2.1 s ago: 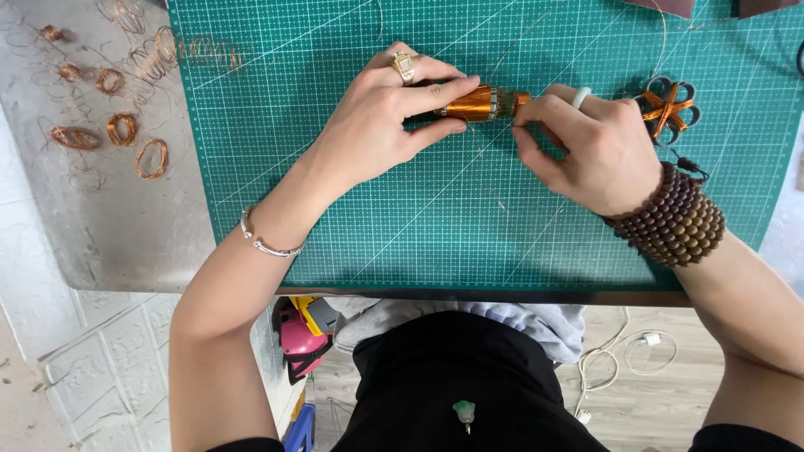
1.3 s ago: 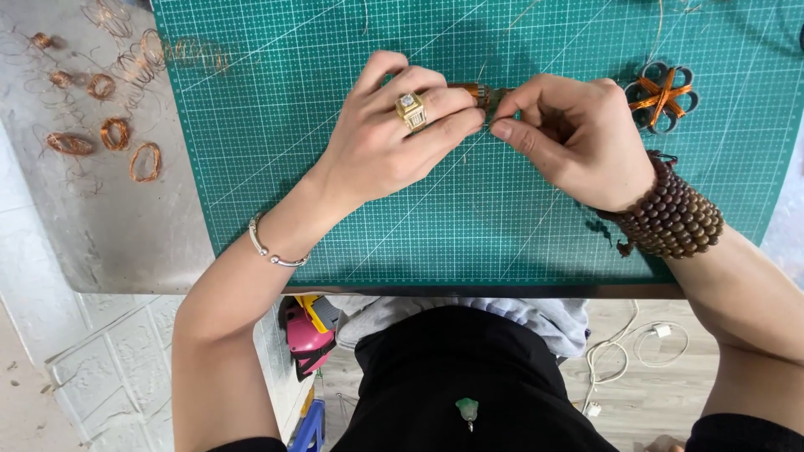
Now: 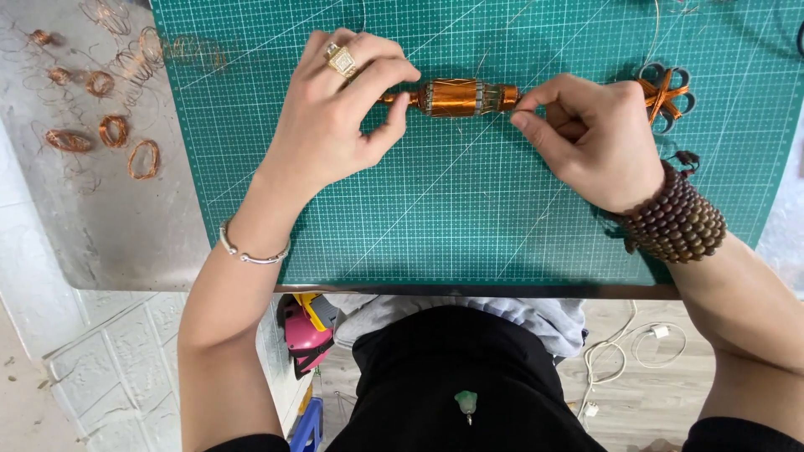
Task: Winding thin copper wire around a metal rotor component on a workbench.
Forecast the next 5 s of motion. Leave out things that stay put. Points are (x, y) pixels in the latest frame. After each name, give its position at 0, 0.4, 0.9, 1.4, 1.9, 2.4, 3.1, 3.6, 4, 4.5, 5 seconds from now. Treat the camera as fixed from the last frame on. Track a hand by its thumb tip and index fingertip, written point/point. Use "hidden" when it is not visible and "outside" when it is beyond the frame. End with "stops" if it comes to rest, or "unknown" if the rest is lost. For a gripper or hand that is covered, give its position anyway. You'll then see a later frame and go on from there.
thin copper wire strand: (507, 114) (501, 114) (487, 116) (484, 186) (467, 158) (472, 153) (479, 119) (469, 115) (359, 110) (254, 133) (274, 139)
left hand: (404, 85)/(409, 75) (428, 123)/(430, 64) (431, 120)/(431, 75) (431, 118)/(431, 74) (430, 121)/(432, 77) (429, 122)/(432, 76) (426, 118)/(423, 78) (412, 106)/(400, 107) (323, 121)/(307, 136) (70, 156)/(78, 151) (28, 178)/(23, 175)
right hand: (516, 115)/(524, 118) (511, 114)/(522, 112) (491, 110)/(506, 97) (483, 96)/(490, 111) (498, 106)/(505, 115) (486, 103)/(496, 112) (486, 115)/(491, 108) (495, 128)/(492, 111) (521, 158)/(506, 137) (469, 127)/(479, 127) (478, 110)/(488, 66)

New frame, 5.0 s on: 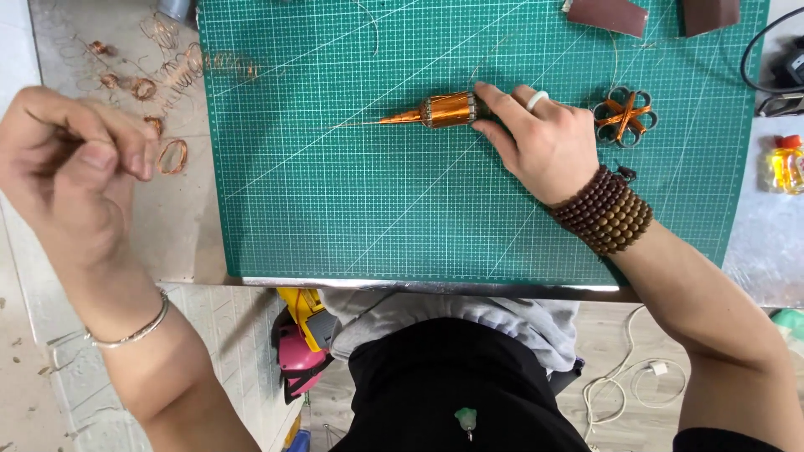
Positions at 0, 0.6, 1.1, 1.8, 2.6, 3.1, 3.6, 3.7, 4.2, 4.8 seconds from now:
copper-wound metal rotor: (450, 109) (447, 112) (451, 109) (446, 102) (446, 104) (442, 106) (440, 109) (446, 102) (448, 85) (449, 86)
thin copper wire strand: (301, 128) (397, 149) (428, 150) (409, 118) (316, 162) (449, 253) (478, 202) (502, 177) (548, 149) (593, 137)
left hand: (103, 138)/(95, 140) (203, 92)/(191, 125) (437, 168)/(409, 197) (400, 103)/(384, 118) (144, 242)/(189, 256) (445, 328)/(446, 317) (412, 125)/(431, 86) (419, 113)/(438, 72) (430, 107)/(439, 69) (431, 109)/(440, 72)
right hand: (475, 118)/(484, 82) (476, 114)/(483, 88) (476, 112)/(483, 86) (472, 107)/(490, 87) (472, 107)/(489, 85) (443, 284)/(416, 273) (526, 231)/(505, 233) (563, 215)/(546, 221) (637, 179)/(628, 198) (688, 166)/(693, 195)

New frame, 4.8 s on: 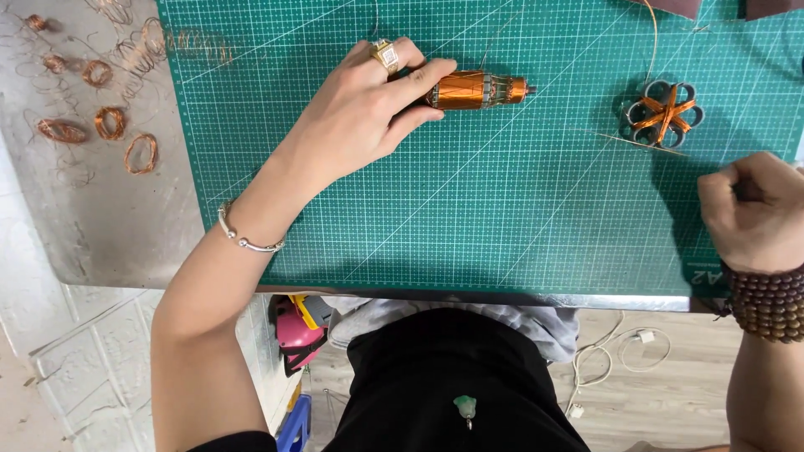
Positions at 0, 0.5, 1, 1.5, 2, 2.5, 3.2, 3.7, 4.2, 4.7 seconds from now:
copper-wound metal rotor: (462, 89) (463, 92) (467, 99) (470, 101) (465, 102) (462, 105) (463, 104) (469, 104) stops
thin copper wire strand: (622, 141) (634, 137) (639, 144) (592, 167) (592, 167) (607, 165) (643, 143) (701, 144) (701, 150) (673, 159)
left hand: (437, 108)/(450, 65) (438, 110)/(451, 65) (442, 112)/(457, 69) (463, 106)/(477, 88) (466, 103)/(475, 97) (463, 103)/(467, 97) stops
right hand: (720, 167)/(722, 201) (752, 166)/(761, 199) (772, 172)/(777, 203) (632, 232)/(654, 181) (579, 213)/(591, 197) (697, 183)/(694, 207) (763, 140)/(758, 151) outside/(786, 161) outside/(799, 173) outside

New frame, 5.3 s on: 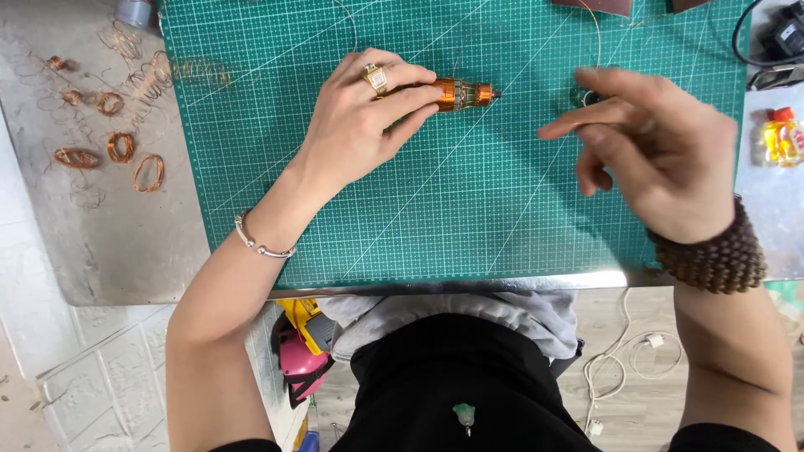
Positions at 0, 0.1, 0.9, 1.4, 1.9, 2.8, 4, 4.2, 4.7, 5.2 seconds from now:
thin copper wire strand: (537, 129) (513, 129) (458, 126) (472, 113) (457, 115) (463, 132) (465, 101) (461, 96) (392, 93) (365, 105)
left hand: (436, 103)/(439, 91) (440, 108)/(441, 90) (446, 132)/(448, 139) (418, 120)/(414, 78) (416, 113)/(414, 78) (415, 114)/(413, 78) (415, 116)/(415, 80) (405, 110)/(398, 101) (348, 98)/(335, 106) (280, 87)/(270, 98)
right hand: (586, 125)/(580, 76) (562, 123)/(553, 65) (474, 133)/(478, 136) (490, 110)/(493, 110) (482, 107)/(487, 102) (497, 102)/(500, 106) (483, 116)/(490, 116) (477, 118)/(484, 111) (479, 135)/(484, 117) (472, 101)/(474, 106)

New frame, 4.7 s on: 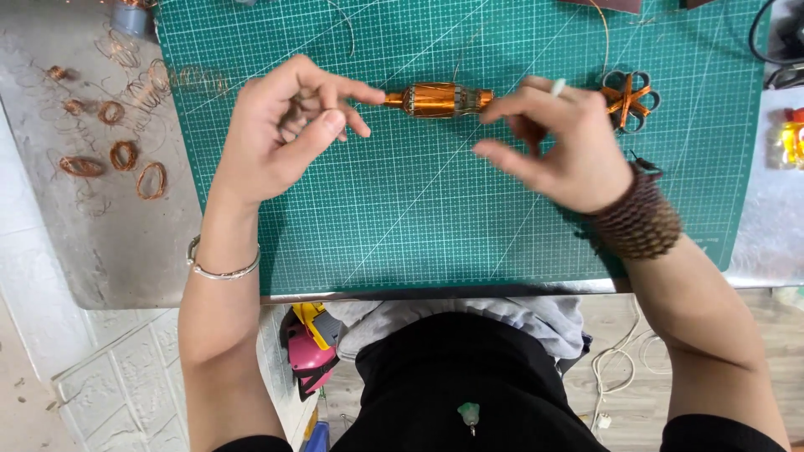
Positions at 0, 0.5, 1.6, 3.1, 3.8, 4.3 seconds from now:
thin copper wire strand: (383, 114) (358, 123) (294, 147) (407, 149) (260, 145) (375, 128)
left hand: (341, 113)/(329, 120) (271, 107)/(262, 116) (193, 145)/(180, 142) (441, 228)/(438, 207) (359, 146)/(401, 180) (346, 130)/(364, 81)
right hand: (479, 144)/(485, 124) (473, 108)/(474, 113) (447, 118)/(458, 107) (440, 115)/(425, 77) stops

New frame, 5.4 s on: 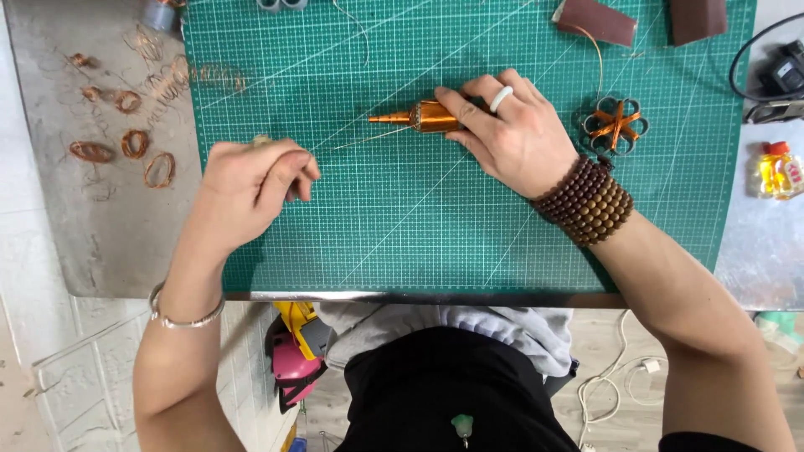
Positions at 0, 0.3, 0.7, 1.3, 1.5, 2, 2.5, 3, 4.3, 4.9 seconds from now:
thin copper wire strand: (371, 138) (287, 177) (345, 129) (430, 127) (454, 127) (509, 126) (521, 158) (491, 124) (463, 125) (495, 116)
left hand: (299, 155)/(314, 179) (203, 185)/(241, 226) (131, 153)/(185, 205) (400, 135)/(407, 120) (396, 124)/(406, 109) (402, 104)/(408, 103) (402, 104)/(409, 99) (403, 108)/(411, 97) (419, 123)/(419, 124) (429, 122)/(430, 89)
right hand: (448, 129)/(441, 87) (447, 129)/(440, 87) (448, 151)/(463, 79) (397, 169)/(391, 141) (398, 166)/(397, 149) (560, 113)/(546, 131) (535, 158)/(533, 151) (506, 128)/(510, 121) (507, 126)/(506, 122) (519, 111)/(521, 109)

